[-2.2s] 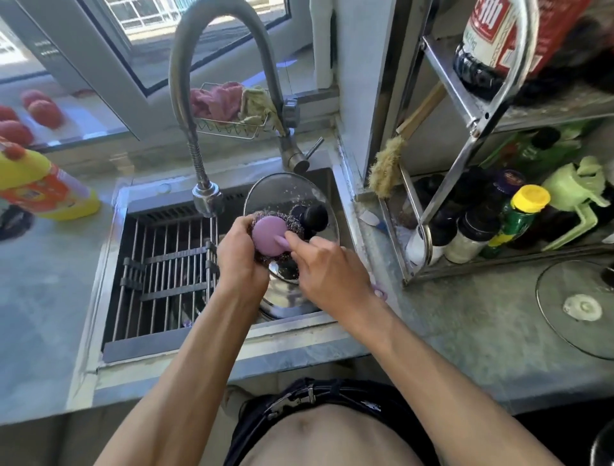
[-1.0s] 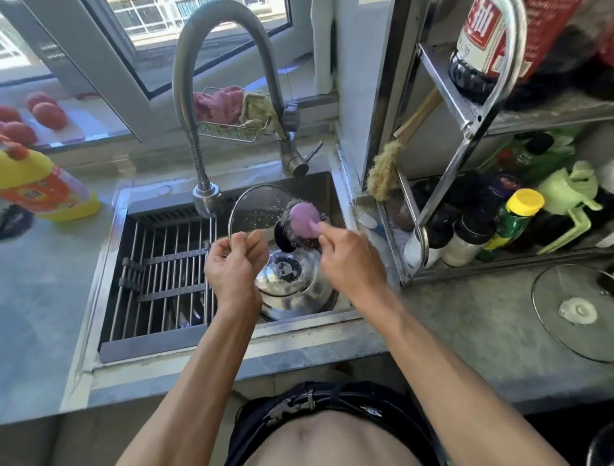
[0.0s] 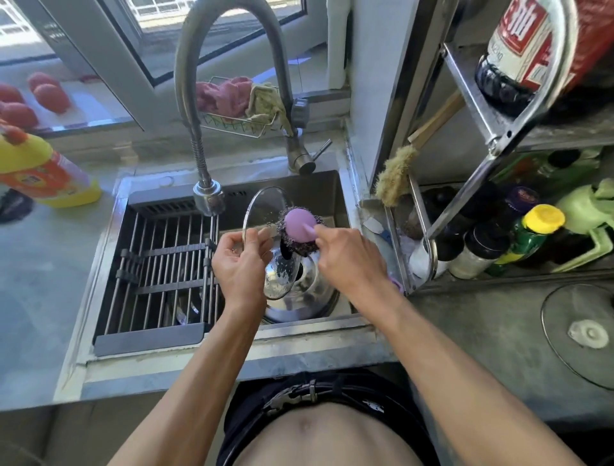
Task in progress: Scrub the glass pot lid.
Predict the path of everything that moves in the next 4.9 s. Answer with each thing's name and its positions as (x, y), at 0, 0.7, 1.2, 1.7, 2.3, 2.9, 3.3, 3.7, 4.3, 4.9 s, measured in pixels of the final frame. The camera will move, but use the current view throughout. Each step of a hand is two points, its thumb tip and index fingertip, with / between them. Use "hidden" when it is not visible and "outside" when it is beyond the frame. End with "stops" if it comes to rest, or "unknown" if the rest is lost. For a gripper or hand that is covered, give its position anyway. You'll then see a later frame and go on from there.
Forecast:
glass pot lid with black knob: (272, 243) (275, 217) (273, 225) (279, 252) (287, 260) (252, 254) (240, 238) (237, 231) (243, 230) (241, 235)
steel wool scrubber with purple handle: (304, 230) (325, 227) (331, 224) (356, 234) (365, 237) stops
left hand: (253, 230)/(257, 235) (239, 214)/(242, 219) (248, 210)/(252, 217) (263, 232)/(267, 241) (268, 238)/(273, 246) (211, 250)/(223, 247) (193, 240)/(207, 236) (191, 233)/(202, 232) (196, 232)/(209, 231) (195, 233)/(208, 233)
right hand: (322, 237)/(305, 222) (324, 244)/(317, 237) (339, 240)/(334, 223) (363, 250)/(365, 253) (366, 263)/(379, 249) (322, 218)/(325, 215) (297, 146)/(310, 161) (314, 157)/(305, 169) (313, 159)/(311, 164) (310, 166)/(309, 177)

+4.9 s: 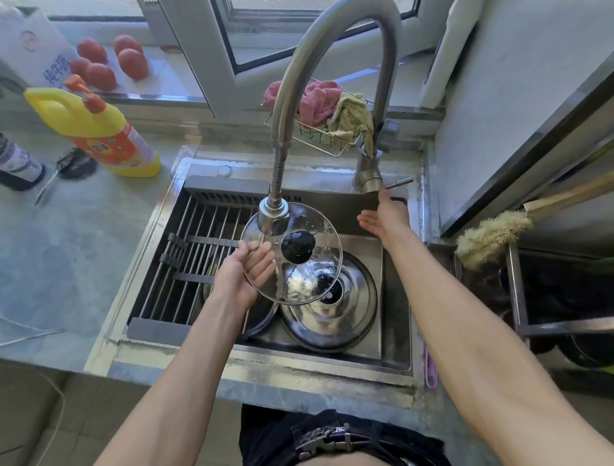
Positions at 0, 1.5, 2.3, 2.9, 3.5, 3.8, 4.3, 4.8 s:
glass pot lid with black knob: (293, 254) (303, 264) (309, 258) (307, 248) (313, 268) (305, 264) (307, 259) (311, 264)
left hand: (246, 242)/(260, 246) (283, 261)/(289, 258) (280, 275)/(280, 257) (271, 254)/(281, 246) (276, 264)/(292, 260) (259, 262)/(277, 261) (282, 264)/(264, 250) (322, 279)/(313, 249)
right hand: (380, 192)/(375, 202) (340, 261)/(338, 273) (352, 266)/(349, 258) (298, 276)/(303, 247) (299, 286)/(305, 257) (312, 260)/(320, 230) (338, 267)/(338, 260) (343, 258)/(341, 257)

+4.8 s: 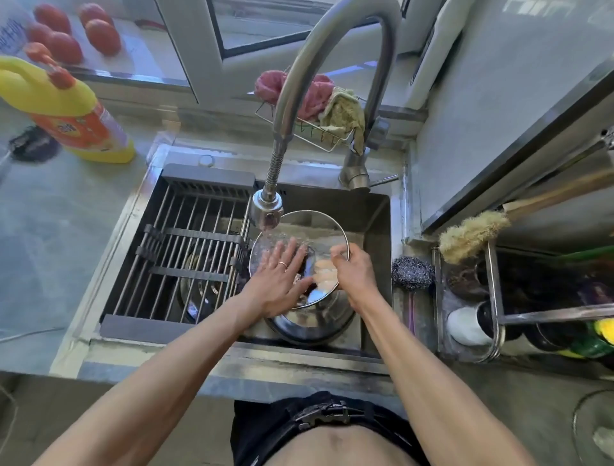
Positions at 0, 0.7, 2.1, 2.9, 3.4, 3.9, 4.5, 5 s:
glass pot lid with black knob: (299, 258) (286, 252) (297, 243) (279, 236) (286, 244) (291, 246) (290, 259) (280, 252)
left hand: (311, 273)/(301, 243) (245, 237)/(250, 229) (268, 270)/(264, 256) (259, 272)/(249, 246) (261, 271)/(255, 248) (271, 271)/(268, 253) (268, 227)/(286, 252) (268, 264)/(275, 251)
right hand: (331, 252)/(329, 252) (322, 251)/(321, 250) (332, 248)/(332, 240) (315, 259)/(317, 250) (314, 264)/(324, 253) (325, 264)/(327, 254) (322, 257)/(304, 246) (319, 259)/(311, 246)

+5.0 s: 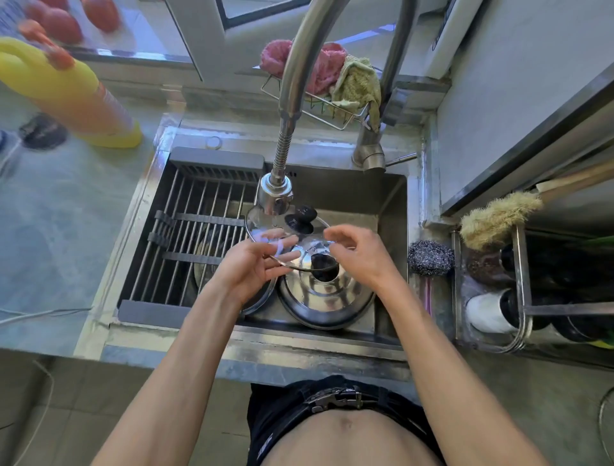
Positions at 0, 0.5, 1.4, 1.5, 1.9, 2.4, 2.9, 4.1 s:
glass pot lid with black knob: (291, 238) (295, 238) (296, 256) (296, 254) (301, 247) (298, 256) (294, 250) (294, 259)
left hand: (279, 251)/(286, 236) (280, 250)/(286, 240) (287, 221)/(290, 201) (284, 215)/(273, 226) (265, 227)/(271, 247) (284, 218)/(276, 223) (258, 226)/(262, 242) (266, 211)/(259, 225)
right hand: (331, 245)/(323, 231) (300, 225)/(310, 228) (295, 257)/(298, 245) (297, 259)/(296, 243) (300, 229)/(320, 233) (289, 263)/(298, 243) (291, 232)/(307, 232) (284, 264)/(292, 248)

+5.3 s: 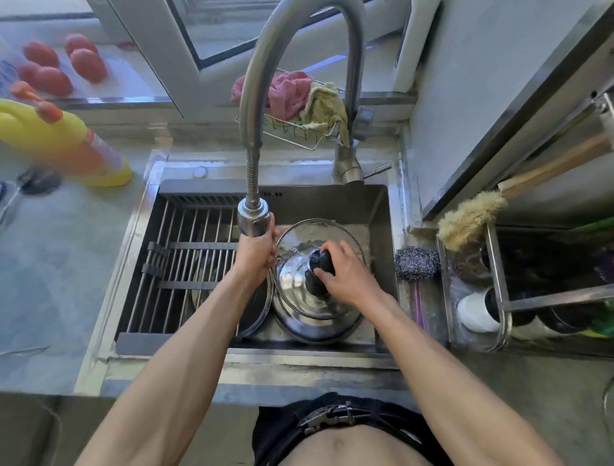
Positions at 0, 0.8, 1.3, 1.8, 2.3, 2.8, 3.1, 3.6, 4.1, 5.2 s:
glass pot lid with black knob: (319, 268) (280, 267) (282, 260) (292, 256) (269, 256) (276, 251) (287, 256) (300, 251) (287, 254) (292, 265)
left hand: (274, 222)/(278, 235) (240, 264)/(248, 262) (244, 270)/(249, 264) (252, 266)/(243, 252) (229, 265)/(220, 255) (238, 267)/(236, 252) (247, 269)/(246, 255) (252, 262)/(256, 259) (269, 280)/(272, 265) (244, 257)/(271, 270)
right hand: (315, 268)/(321, 253) (318, 261)/(323, 241) (321, 259)/(318, 254) (332, 256)/(327, 253) (313, 256)/(306, 253) (314, 243)/(316, 237) (326, 250)/(327, 251) (325, 247)/(319, 243) (318, 281)/(302, 276) (270, 257)/(271, 226)

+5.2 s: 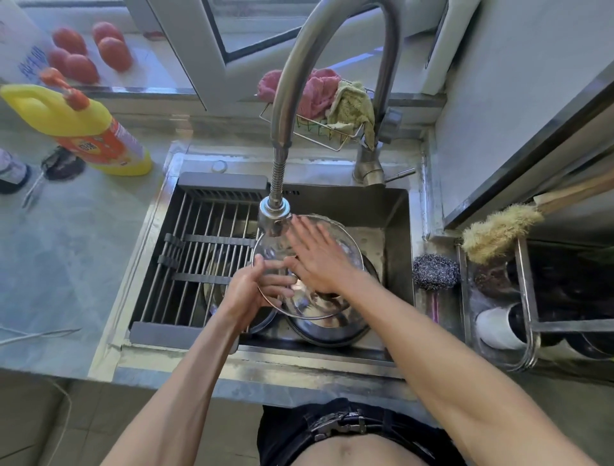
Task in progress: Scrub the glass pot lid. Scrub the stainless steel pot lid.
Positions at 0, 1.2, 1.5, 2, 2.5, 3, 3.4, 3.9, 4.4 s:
glass pot lid with black knob: (308, 266) (310, 260) (332, 274) (326, 285) (224, 263) (196, 251) (211, 254) (239, 257) (242, 261)
left hand: (260, 255)/(286, 270) (287, 253)/(295, 258) (311, 256)/(313, 263) (311, 273)/(312, 273) (189, 259)/(196, 260) (172, 230)/(179, 238) (210, 231)/(209, 237) (260, 231)/(240, 213) (257, 239)/(243, 214)
right hand: (286, 257)/(288, 225) (368, 169)/(390, 172) (377, 223)/(388, 217) (374, 258)/(377, 252) (318, 279)/(313, 282) (275, 261)/(269, 267) (286, 276)/(284, 280) (292, 273)/(286, 277) (320, 278)/(313, 281)

